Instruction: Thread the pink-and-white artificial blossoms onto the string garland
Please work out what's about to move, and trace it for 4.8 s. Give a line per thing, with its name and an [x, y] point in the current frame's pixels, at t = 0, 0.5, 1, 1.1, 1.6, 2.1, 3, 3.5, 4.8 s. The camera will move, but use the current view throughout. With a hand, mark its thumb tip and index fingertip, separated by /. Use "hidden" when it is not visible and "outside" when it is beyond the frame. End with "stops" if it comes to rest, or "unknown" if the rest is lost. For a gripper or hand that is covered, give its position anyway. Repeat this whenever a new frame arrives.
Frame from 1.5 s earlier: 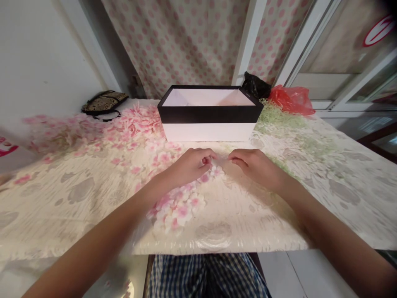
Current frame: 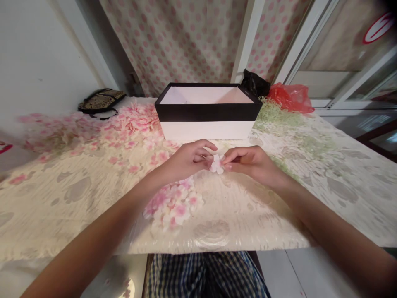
pink-and-white artificial blossom: [216, 165] [216, 163] [218, 160] [218, 161] [218, 159] [224, 163] [243, 148] [238, 151] [237, 175]
thin pale green garland stem: hidden hidden hidden hidden hidden hidden hidden [218, 155] [230, 175]
left hand: [214, 163]/[217, 154] [217, 163]/[218, 145] stops
right hand: [224, 166]/[223, 165] [219, 165]/[220, 166] [220, 165]/[223, 167] [220, 165]/[223, 167] [221, 162]/[225, 165] [219, 163]/[226, 164] [241, 147]/[242, 149] [237, 154]/[242, 151] [234, 177]/[236, 176]

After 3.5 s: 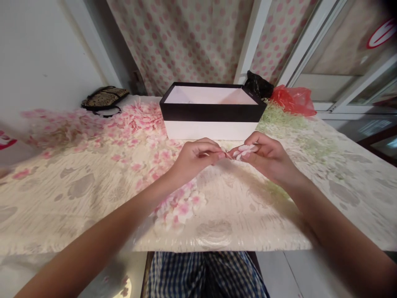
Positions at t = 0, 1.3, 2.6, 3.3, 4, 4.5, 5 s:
pink-and-white artificial blossom: [244, 151] [243, 174] [226, 170] [223, 170] stops
pink-and-white artificial blossom: hidden hidden hidden [194, 155] [223, 161] stops
thin pale green garland stem: [222, 155] [233, 175] [221, 172] [213, 168] hidden hidden hidden
left hand: [225, 156]/[225, 155] [235, 176]/[231, 181] [215, 167]/[230, 173] [196, 155]/[199, 143] [221, 163]/[225, 143] [222, 163]/[221, 141] [224, 162]/[223, 141]
right hand: [242, 154]/[247, 151] [238, 177]/[241, 176] unknown

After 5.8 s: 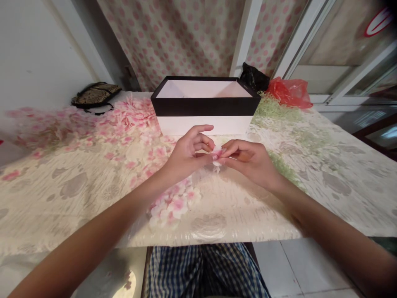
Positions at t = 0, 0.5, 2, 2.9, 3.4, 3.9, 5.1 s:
pink-and-white artificial blossom: [216, 169] hidden [216, 168] [217, 175] [219, 174] [219, 181] [221, 183]
pink-and-white artificial blossom: [218, 155] [220, 161] [227, 159] [226, 169] [228, 167] [225, 174] [226, 178]
left hand: [220, 157]/[215, 131] [220, 159]/[223, 136] [214, 165]/[223, 168] [218, 173]/[219, 176] [209, 171]/[220, 176] [210, 175]/[209, 183] [213, 178]/[208, 187]
right hand: [220, 163]/[225, 161] [219, 161]/[222, 156] [225, 164]/[227, 158] [225, 174]/[227, 169] [225, 170]/[225, 162] [225, 176]/[228, 175] [226, 179]/[233, 175]

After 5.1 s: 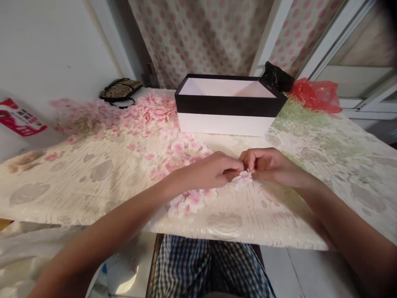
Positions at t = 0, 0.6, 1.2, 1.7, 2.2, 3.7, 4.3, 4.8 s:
pink-and-white artificial blossom: [239, 181] [228, 153] [240, 167] [250, 179] stops
pink-and-white artificial blossom: [246, 176] [249, 152] hidden hidden hidden hidden hidden hidden
pink-and-white artificial blossom: hidden hidden hidden hidden hidden [262, 146] [241, 155] [241, 151]
left hand: [232, 175]/[228, 183] [225, 149]/[233, 141] [235, 147]/[232, 155] [225, 154]/[232, 152] [209, 153]/[204, 152] [228, 146]/[236, 147] [243, 154]/[241, 148] [242, 155]/[237, 144]
right hand: [246, 177]/[253, 174] [246, 152]/[249, 146] [259, 141]/[256, 138] [265, 171]/[269, 171] [267, 153]/[259, 155] [260, 149]/[266, 147] [241, 159]/[246, 158] [240, 159]/[248, 163]

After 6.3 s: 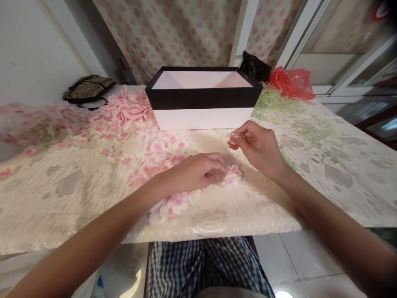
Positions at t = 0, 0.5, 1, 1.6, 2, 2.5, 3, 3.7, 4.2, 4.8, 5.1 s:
pink-and-white artificial blossom: [232, 175] [231, 157] [222, 147] hidden hidden hidden hidden hidden hidden hidden hidden
pink-and-white artificial blossom: [236, 138] [238, 135] [242, 132] [231, 151] [227, 155] [225, 155] [226, 148] [231, 143] [229, 154] stops
thin pale green garland stem: hidden [223, 159] [217, 154] [215, 152] [213, 152] [213, 148] [215, 154] stops
left hand: [222, 176]/[227, 183] [225, 161]/[222, 165] [216, 149]/[213, 153] [212, 147]/[213, 149] [212, 146]/[212, 150] [211, 144]/[210, 150] [215, 157]/[223, 158] [218, 152]/[216, 159] [217, 146]/[214, 156] [223, 148]/[217, 157] [223, 150]/[219, 158]
right hand: [232, 138]/[235, 140] [236, 138]/[238, 135] [242, 132]/[245, 129] [228, 154]/[228, 152] [225, 157]/[224, 155] [222, 158]/[221, 156] [224, 149]/[225, 147] [227, 143]/[233, 143] [226, 157]/[228, 153] [226, 158]/[227, 155] [224, 160]/[225, 156]

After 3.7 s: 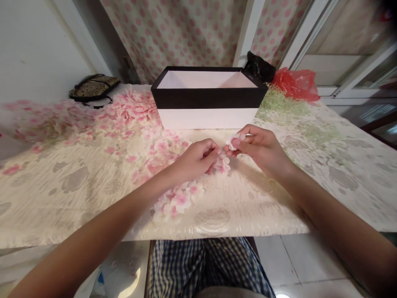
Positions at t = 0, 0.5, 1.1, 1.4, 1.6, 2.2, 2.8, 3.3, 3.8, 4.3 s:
pink-and-white artificial blossom: [235, 142] [234, 154] [233, 155] [232, 155] [232, 155] [234, 156] [234, 155] [238, 163] [241, 166] [238, 171]
left hand: [222, 151]/[220, 158] [221, 145]/[218, 155] [228, 147]/[222, 156] [227, 150]/[223, 158] [227, 150]/[224, 158] [226, 151]/[224, 157] [226, 150]/[224, 157] [231, 153]/[226, 160] [230, 157]/[225, 162] [230, 162]/[226, 168]
right hand: [232, 142]/[238, 143] [231, 157]/[232, 153] [231, 158]/[232, 155] [229, 159]/[230, 155] [230, 158]/[231, 155] [231, 158]/[231, 155] [230, 158]/[232, 154] [237, 161]/[235, 163] [244, 166]/[237, 168] [239, 164]/[233, 173]

